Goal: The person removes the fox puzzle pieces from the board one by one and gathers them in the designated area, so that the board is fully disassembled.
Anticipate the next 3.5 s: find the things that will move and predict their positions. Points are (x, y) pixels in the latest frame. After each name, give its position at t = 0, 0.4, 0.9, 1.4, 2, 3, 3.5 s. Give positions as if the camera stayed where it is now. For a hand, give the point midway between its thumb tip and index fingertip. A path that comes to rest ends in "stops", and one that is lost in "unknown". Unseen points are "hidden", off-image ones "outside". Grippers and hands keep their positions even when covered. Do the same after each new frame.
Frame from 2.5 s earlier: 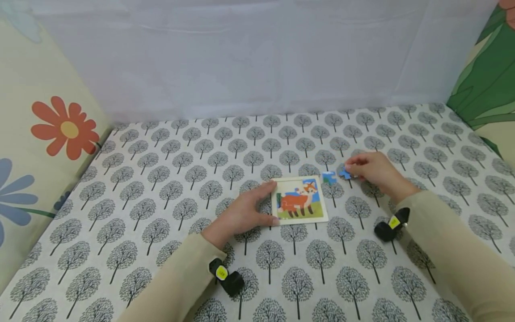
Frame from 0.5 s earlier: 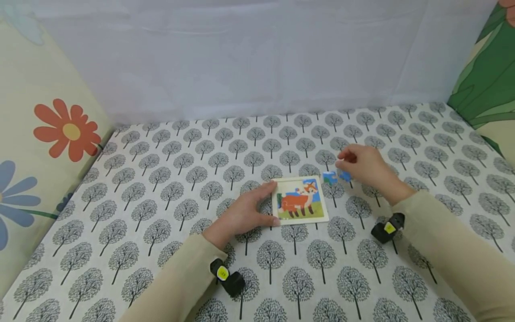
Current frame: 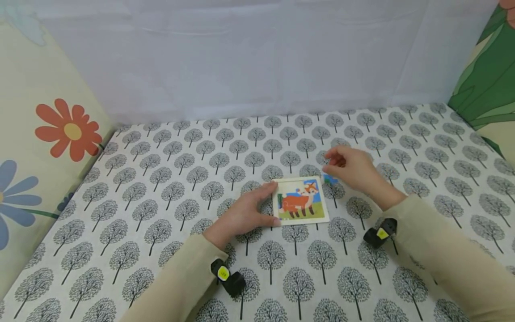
right hand: (307, 164) (294, 172) (287, 182) stops

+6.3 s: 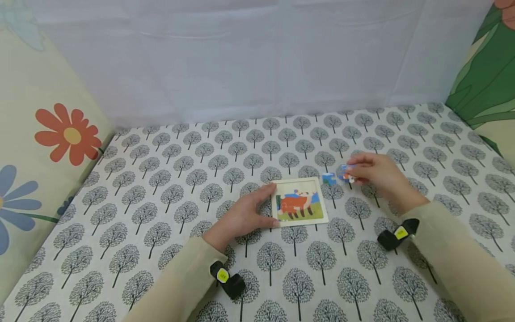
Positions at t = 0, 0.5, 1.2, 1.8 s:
fox face puzzle piece: (348, 173) (361, 172) (367, 174) hidden
right hand: (329, 167) (341, 165) (345, 167) unknown

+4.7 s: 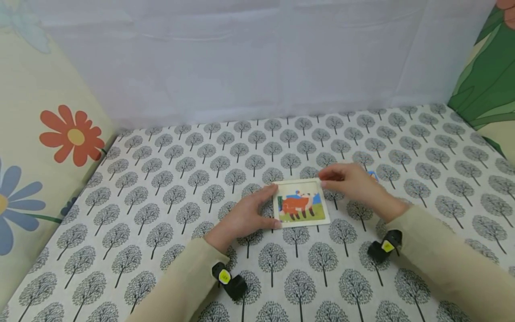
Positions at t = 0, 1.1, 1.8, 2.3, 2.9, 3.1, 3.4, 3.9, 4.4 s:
right hand: (301, 179) (269, 195) (263, 201) (265, 204) stops

